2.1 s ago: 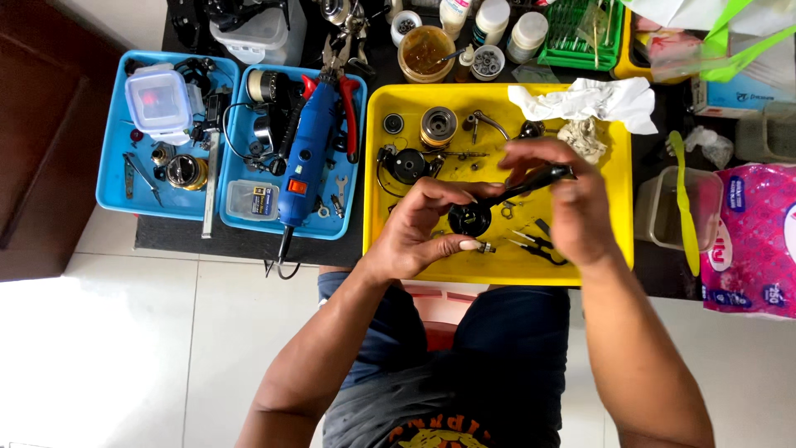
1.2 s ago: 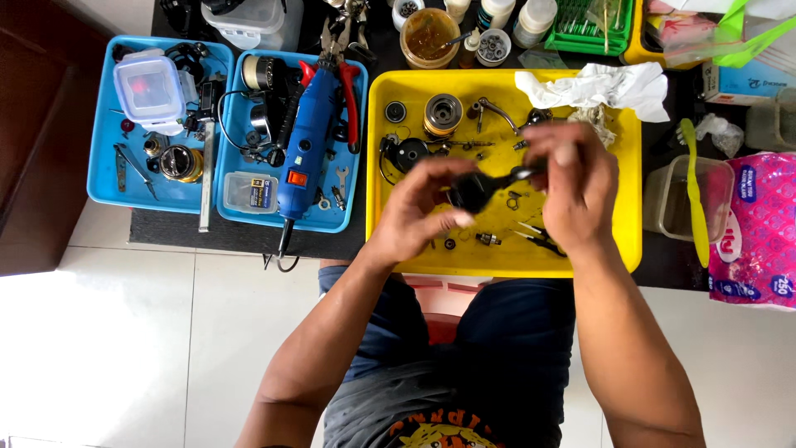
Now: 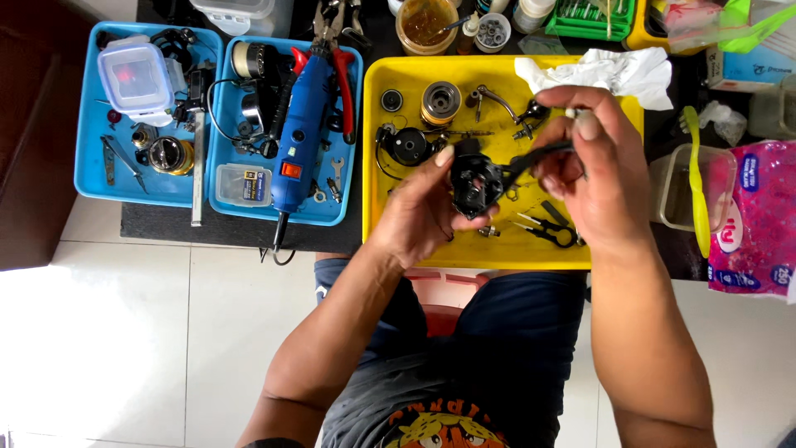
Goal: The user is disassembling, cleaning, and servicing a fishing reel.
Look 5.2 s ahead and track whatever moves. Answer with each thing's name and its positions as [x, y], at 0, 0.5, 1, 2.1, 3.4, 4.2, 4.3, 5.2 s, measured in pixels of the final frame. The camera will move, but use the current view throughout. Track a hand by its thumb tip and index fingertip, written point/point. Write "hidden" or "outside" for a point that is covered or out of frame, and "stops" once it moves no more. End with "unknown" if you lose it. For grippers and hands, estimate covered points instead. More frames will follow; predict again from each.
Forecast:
black fishing reel body: [485, 179] [435, 152] [428, 152] [418, 148] [479, 157] [480, 160] [481, 159] [496, 178]
black tweezers with white tips: [547, 229] [547, 229] [547, 229] [541, 228] [487, 180] [487, 185] [486, 187] [547, 230]
left hand: [446, 157]/[470, 152] [415, 165]/[408, 141] [396, 165]/[398, 130] [381, 160]/[388, 127] [439, 155]/[446, 155] [441, 159]/[451, 149] [442, 159]/[452, 149] [449, 174]/[483, 138]
right hand: [584, 123]/[545, 104] [611, 171]/[621, 163] [604, 161]/[608, 154] [540, 234]/[551, 219] [483, 182]/[495, 173] [486, 186]/[498, 179] [484, 186]/[496, 179] [533, 225]/[550, 207]

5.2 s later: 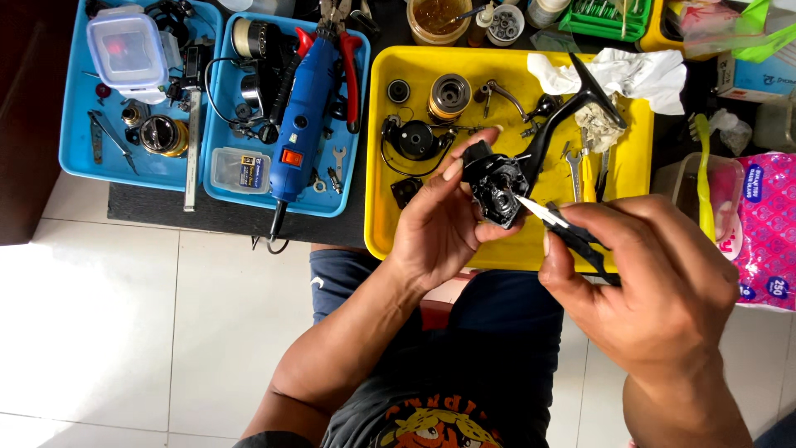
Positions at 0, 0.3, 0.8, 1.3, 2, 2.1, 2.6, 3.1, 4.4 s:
black fishing reel body: [507, 177] [504, 174] [507, 171] [501, 159] [483, 171] [486, 176] [491, 178] [486, 176] [486, 174]
black tweezers with white tips: [570, 235] [531, 220] [524, 217] [558, 216] [544, 213] [542, 219] [539, 217] stops
left hand: [461, 170]/[496, 134] [458, 178]/[473, 131] [467, 183]/[472, 129] [469, 186]/[444, 116] [489, 215]/[431, 140] [492, 218]/[431, 145] stops
right hand: [551, 228]/[568, 210] [516, 215]/[535, 211] [511, 207]/[525, 202] [542, 210]/[554, 194] [524, 218]/[541, 192] [519, 220]/[537, 194] [517, 218]/[536, 196] stops

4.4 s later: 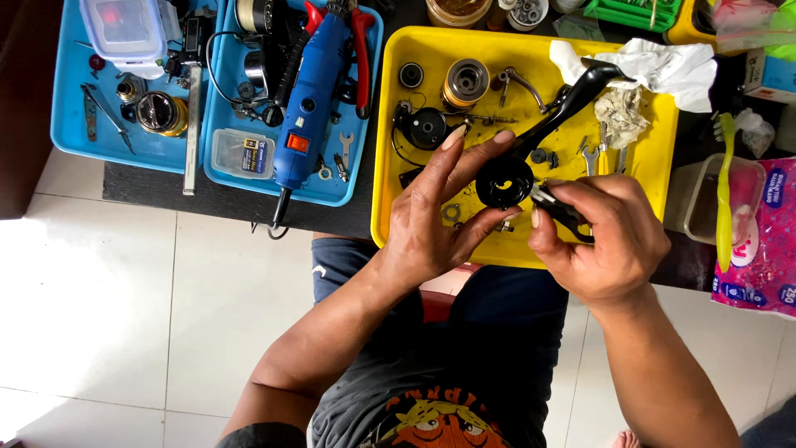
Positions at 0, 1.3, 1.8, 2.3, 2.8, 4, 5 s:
black fishing reel body: [511, 172] [505, 169] [512, 183] [496, 159] [448, 126] [491, 223] [467, 206]
black tweezers with white tips: [562, 212] [566, 208] [562, 202] [544, 196] [662, 139] [552, 194] [624, 155]
crumpled dirty tissue: [621, 117] [621, 117] [621, 117] [621, 117] [633, 115] [524, 179] [492, 159]
left hand: [515, 215]/[457, 141] [510, 215]/[448, 136] [513, 227]/[449, 146] [488, 200]/[430, 108] [417, 143]/[392, 88] [514, 176]/[498, 199] [489, 157]/[485, 178]
right hand: [537, 213]/[559, 189] [542, 213]/[556, 187] [547, 212]/[547, 192] [534, 201]/[530, 181] [649, 145]/[671, 131] [537, 194]/[549, 174] [611, 173]/[611, 147]

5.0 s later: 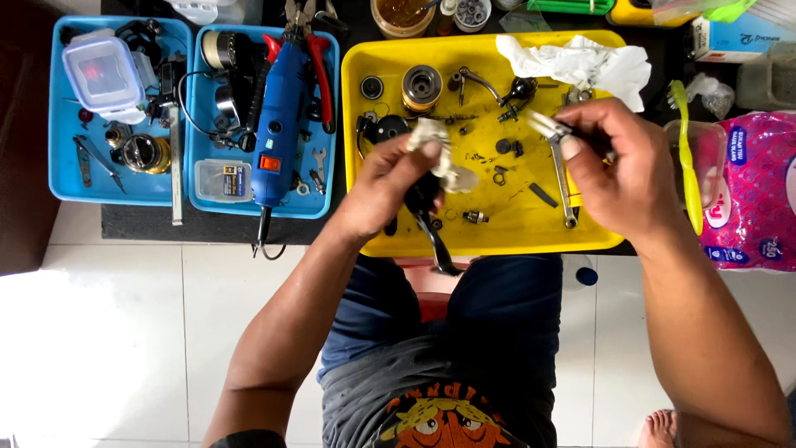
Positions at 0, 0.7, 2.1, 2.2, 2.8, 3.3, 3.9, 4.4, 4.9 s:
black fishing reel body: [424, 199] [385, 162] [400, 144] [408, 142] [332, 125] [280, 119] [376, 133] [520, 181] [548, 177]
black tweezers with white tips: [563, 133] [594, 103] [584, 139] stops
crumpled dirty tissue: [438, 152] [580, 94] [573, 105] stops
metal pinion gear shaft: [475, 217] [475, 217] [472, 216] [475, 216] [540, 170] [545, 165] [561, 159] [590, 153] [596, 154]
left hand: [436, 151]/[438, 171] [359, 117]/[416, 128] [388, 141]/[385, 111] [395, 146]/[391, 115] [300, 133]/[297, 115] [248, 138]/[255, 110] [346, 146]/[330, 118] [519, 202]/[505, 163] [556, 202]/[542, 167]
right hand: [555, 151]/[554, 127] [581, 110]/[607, 74] [485, 228]/[490, 220] [488, 226]/[492, 219] [551, 186]/[555, 183] [555, 180]/[559, 175] [570, 172]/[573, 167] [598, 167]/[604, 162] [603, 168]/[609, 166]

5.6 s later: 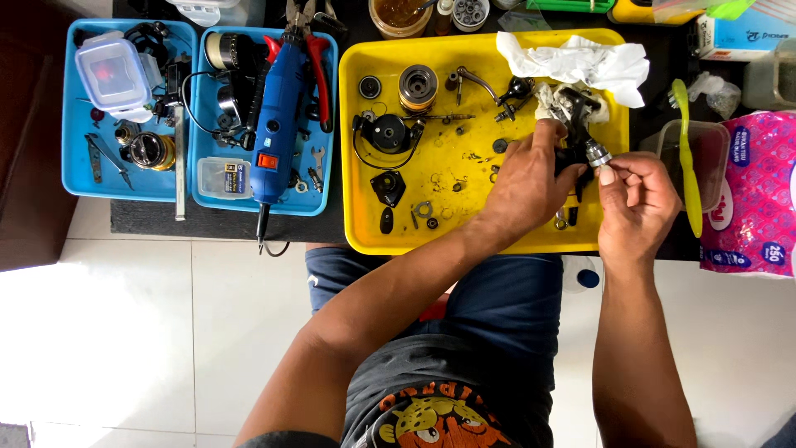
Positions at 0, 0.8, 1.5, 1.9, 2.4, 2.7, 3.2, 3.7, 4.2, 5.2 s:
black fishing reel body: [573, 134] [500, 127] stops
metal pinion gear shaft: [597, 154] [494, 186] [439, 182] [437, 192] [438, 187] [428, 185] [398, 182] [394, 186] [391, 185] [411, 178]
silver ball bearing: hidden hidden [444, 179] [441, 192] [453, 180] [474, 161] [447, 165] [445, 157] [462, 151] hidden
left hand: [582, 167]/[562, 137] [452, 187]/[459, 166] [427, 190]/[442, 189] [429, 195]/[441, 198] [429, 192]/[442, 192] [419, 188]/[431, 191] [392, 186]/[402, 187] [386, 189]/[400, 192] [384, 187]/[397, 191] [404, 183]/[417, 181]
right hand: [604, 170]/[611, 166] [516, 194]/[512, 189] [451, 190]/[456, 171] [433, 205]/[435, 179] [451, 195]/[451, 169] [469, 177]/[475, 147] [447, 173]/[452, 147] [444, 173]/[443, 146] [475, 153]/[457, 167] [491, 210]/[486, 181]

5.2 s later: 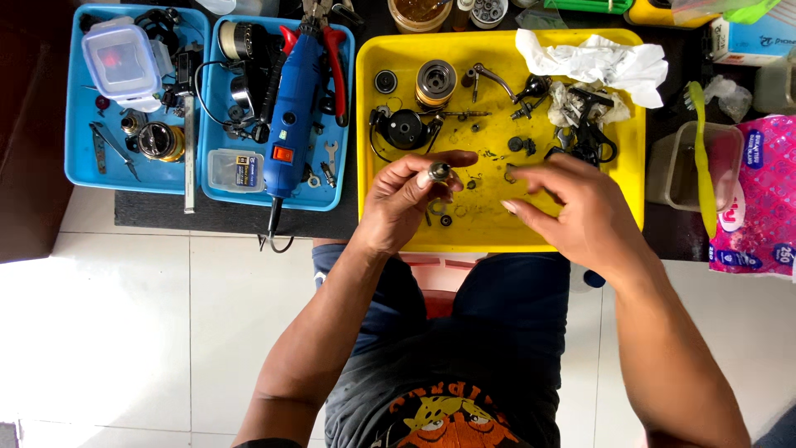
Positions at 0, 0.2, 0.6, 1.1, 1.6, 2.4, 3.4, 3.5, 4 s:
metal pinion gear shaft: [437, 172] [466, 179] [469, 177] [466, 171] [448, 168] [441, 185] [426, 176] [426, 173] [425, 153]
cylindrical metal roller bearing: [440, 171] [469, 178] [474, 174] [482, 159] [515, 134] [501, 146] [480, 158] [481, 157] [501, 144]
left hand: [429, 177]/[443, 175] [458, 183]/[471, 179] [462, 182]/[477, 178] [456, 178]/[468, 173] [441, 175]/[452, 168] [434, 191]/[452, 188] [418, 186]/[437, 189] [415, 184]/[434, 187] [413, 162]/[429, 166]
right hand: [513, 206]/[509, 176] [471, 193]/[481, 149] [471, 180]/[476, 157] [479, 170]/[484, 148] [521, 153]/[514, 127] [503, 160]/[500, 134] [477, 167]/[483, 143] [482, 164]/[487, 139] [503, 151]/[505, 129]

